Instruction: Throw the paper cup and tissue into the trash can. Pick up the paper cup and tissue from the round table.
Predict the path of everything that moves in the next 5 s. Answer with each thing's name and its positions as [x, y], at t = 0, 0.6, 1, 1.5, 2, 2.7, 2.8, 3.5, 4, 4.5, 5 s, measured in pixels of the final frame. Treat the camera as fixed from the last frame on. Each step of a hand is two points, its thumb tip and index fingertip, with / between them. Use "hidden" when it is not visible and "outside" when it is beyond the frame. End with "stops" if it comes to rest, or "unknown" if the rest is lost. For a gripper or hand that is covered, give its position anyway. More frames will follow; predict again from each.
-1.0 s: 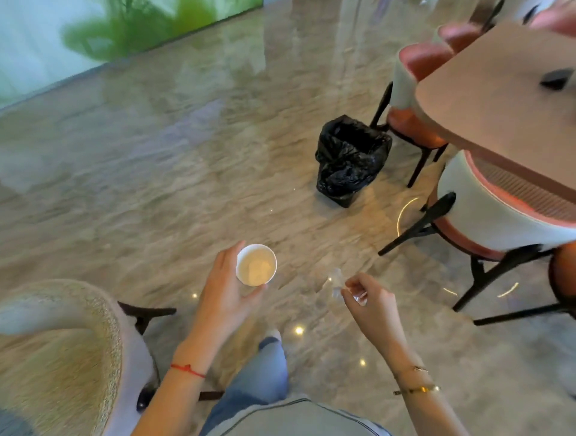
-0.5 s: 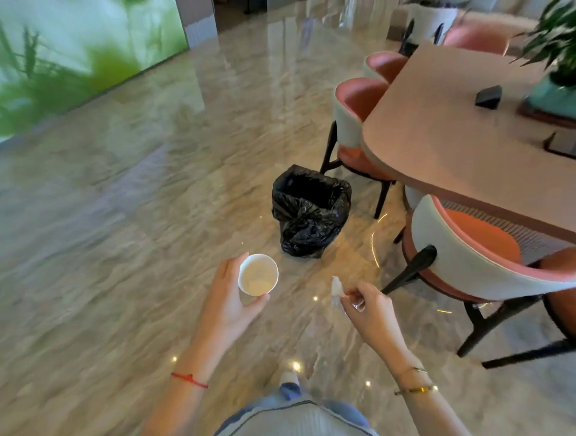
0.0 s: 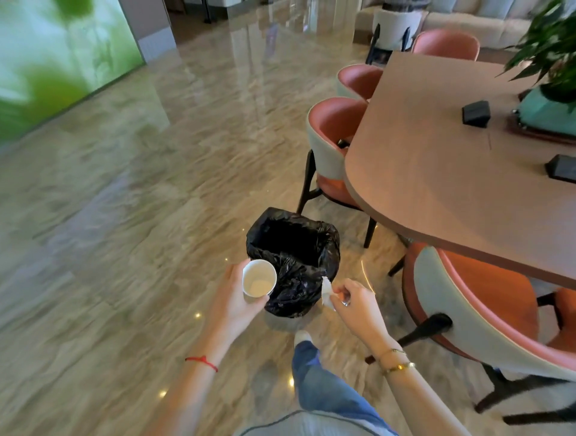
red paper cup: [258, 279] [275, 170] [272, 154] [272, 154] hidden hidden hidden hidden hidden hidden hidden
white tissue: [327, 292] [310, 200] [285, 197] hidden hidden hidden hidden hidden hidden hidden hidden
left hand: [268, 296]/[252, 260] [280, 203]/[271, 183] [271, 187]/[270, 176] [270, 168]/[276, 162] [344, 202]/[357, 197] outside outside unknown
right hand: [334, 299]/[335, 299] [317, 203]/[317, 204] [310, 189]/[314, 186] [321, 186]/[329, 181] [377, 268]/[392, 264] outside outside unknown

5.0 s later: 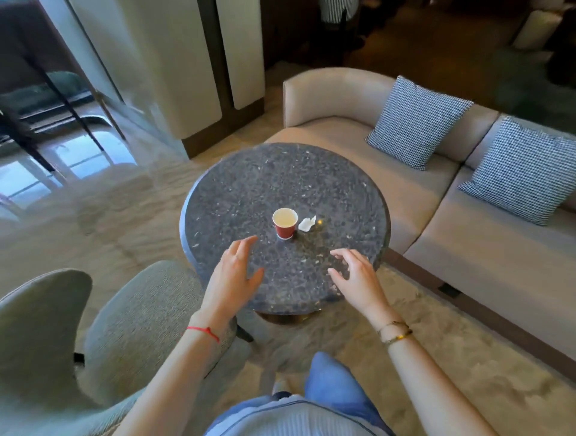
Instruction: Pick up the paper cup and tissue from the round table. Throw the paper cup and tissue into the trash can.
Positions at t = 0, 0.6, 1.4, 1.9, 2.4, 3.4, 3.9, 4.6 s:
red paper cup: [285, 223] [286, 217] [270, 241] outside outside hidden hidden hidden
crumpled white tissue: [307, 224] [306, 218] [297, 227] [243, 348] outside hidden hidden hidden
left hand: [262, 268]/[255, 237] [294, 228]/[273, 202] [282, 240]/[256, 225] outside unknown
right hand: [331, 270]/[331, 255] [314, 221]/[310, 214] [306, 220]/[304, 220] [256, 335]/[255, 335] outside unknown

